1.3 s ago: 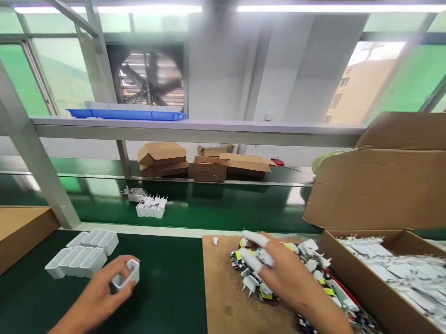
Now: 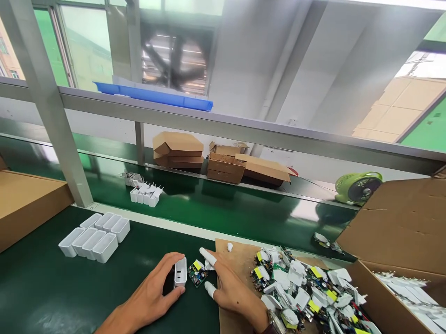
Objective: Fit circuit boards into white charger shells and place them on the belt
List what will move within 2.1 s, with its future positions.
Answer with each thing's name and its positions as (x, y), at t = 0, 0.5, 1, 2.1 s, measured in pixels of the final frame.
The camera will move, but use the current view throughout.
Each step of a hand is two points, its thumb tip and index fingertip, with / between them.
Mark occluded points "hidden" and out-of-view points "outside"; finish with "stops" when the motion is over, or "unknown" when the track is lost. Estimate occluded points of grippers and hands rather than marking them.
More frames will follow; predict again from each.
left hand: (178, 285)/(183, 257) (175, 282)/(179, 251) (177, 286)/(178, 246) (182, 282)/(186, 258)
right hand: (212, 290)/(202, 251) (203, 287)/(200, 269) (210, 279)/(210, 249) (213, 303)/(206, 268)

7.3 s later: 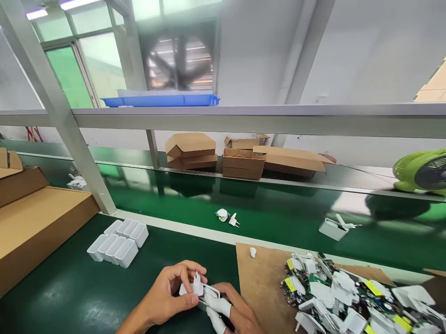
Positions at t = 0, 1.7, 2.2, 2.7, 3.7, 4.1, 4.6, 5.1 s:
white charger shell: (199, 294) hidden hidden (199, 300) (212, 290) (210, 293) (209, 291) (216, 294)
green circuit board with white pad and plug cap: (223, 215) (198, 215) (285, 305) (276, 297) stops
left hand: (198, 298)/(187, 295) (200, 221)/(198, 206) (282, 328)/(296, 298) (208, 256)/(216, 255) (202, 288)/(208, 270) (208, 300)/(211, 274) (209, 299)/(206, 269) (217, 310)/(209, 271)

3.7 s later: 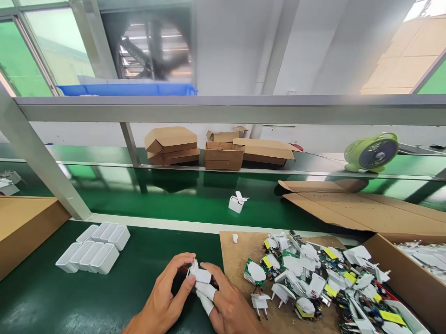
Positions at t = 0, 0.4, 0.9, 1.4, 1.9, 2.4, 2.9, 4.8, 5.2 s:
white charger shell: (199, 277) (197, 280) (196, 279) (201, 282) (198, 272) (203, 277) (202, 280) (213, 243) (213, 243)
left hand: (188, 277)/(193, 259) (195, 288)/(197, 262) (195, 286)/(192, 259) (204, 295)/(194, 260) (197, 287)/(190, 250) (194, 287)/(200, 260) (196, 289)/(203, 274) (111, 241)/(103, 226) (75, 226)/(84, 224)
right hand: (217, 303)/(195, 285) (211, 294)/(195, 275) (211, 294)/(194, 275) unknown

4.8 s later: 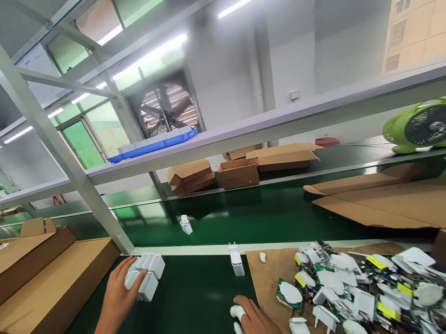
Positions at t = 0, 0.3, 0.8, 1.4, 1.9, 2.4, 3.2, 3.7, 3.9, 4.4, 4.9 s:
white charger shell: (148, 287) (148, 287) (148, 287) (158, 293) (224, 320) (213, 318) (216, 312) (218, 303) (220, 311) stops
circuit board with yellow transformer and plug cap: hidden hidden hidden hidden (286, 309) (254, 312) (254, 310) (247, 299) (249, 292) (237, 313) (237, 316)
left hand: (146, 271)/(139, 259) (120, 261)/(126, 260) (146, 256)/(147, 249) (161, 299)/(158, 297) (236, 331)/(234, 321) outside/(231, 318) outside/(225, 291) (230, 328)/(223, 289) outside/(225, 291) (230, 332)/(228, 298) (228, 325)/(229, 295)

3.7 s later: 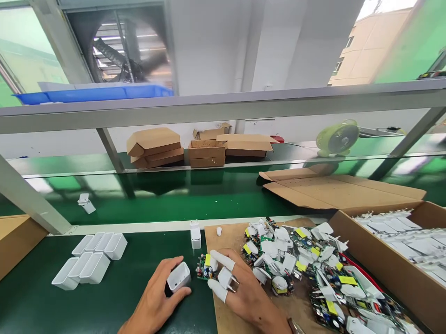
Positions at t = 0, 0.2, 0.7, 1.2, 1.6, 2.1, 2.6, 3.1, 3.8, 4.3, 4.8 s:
white charger shell: (178, 277) (181, 284) (179, 283) (182, 284) (182, 283) (183, 282) (182, 296) (172, 306) (167, 307) (167, 284) (178, 284)
circuit board with yellow transformer and plug cap: (206, 266) (208, 260) (195, 281) (194, 282) (193, 282) (193, 282) hidden hidden hidden hidden hidden
left hand: (185, 290)/(182, 258) (184, 305)/(183, 259) (185, 293)/(186, 266) (184, 288)/(188, 264) (185, 287)/(188, 264) (185, 287)/(189, 264) (187, 307)/(185, 254) (186, 269)/(184, 276) (182, 264)/(172, 283) (169, 258)/(178, 264) (184, 275)/(187, 264)
right hand: (217, 279)/(209, 255) (215, 278)/(213, 250) (209, 300)/(198, 267) (212, 306)/(195, 270) (210, 302)/(196, 269) (207, 302)/(195, 268) (201, 297)/(190, 280) (215, 303)/(196, 290) (204, 301)/(190, 293) (205, 293)/(188, 287) (213, 303)/(197, 285)

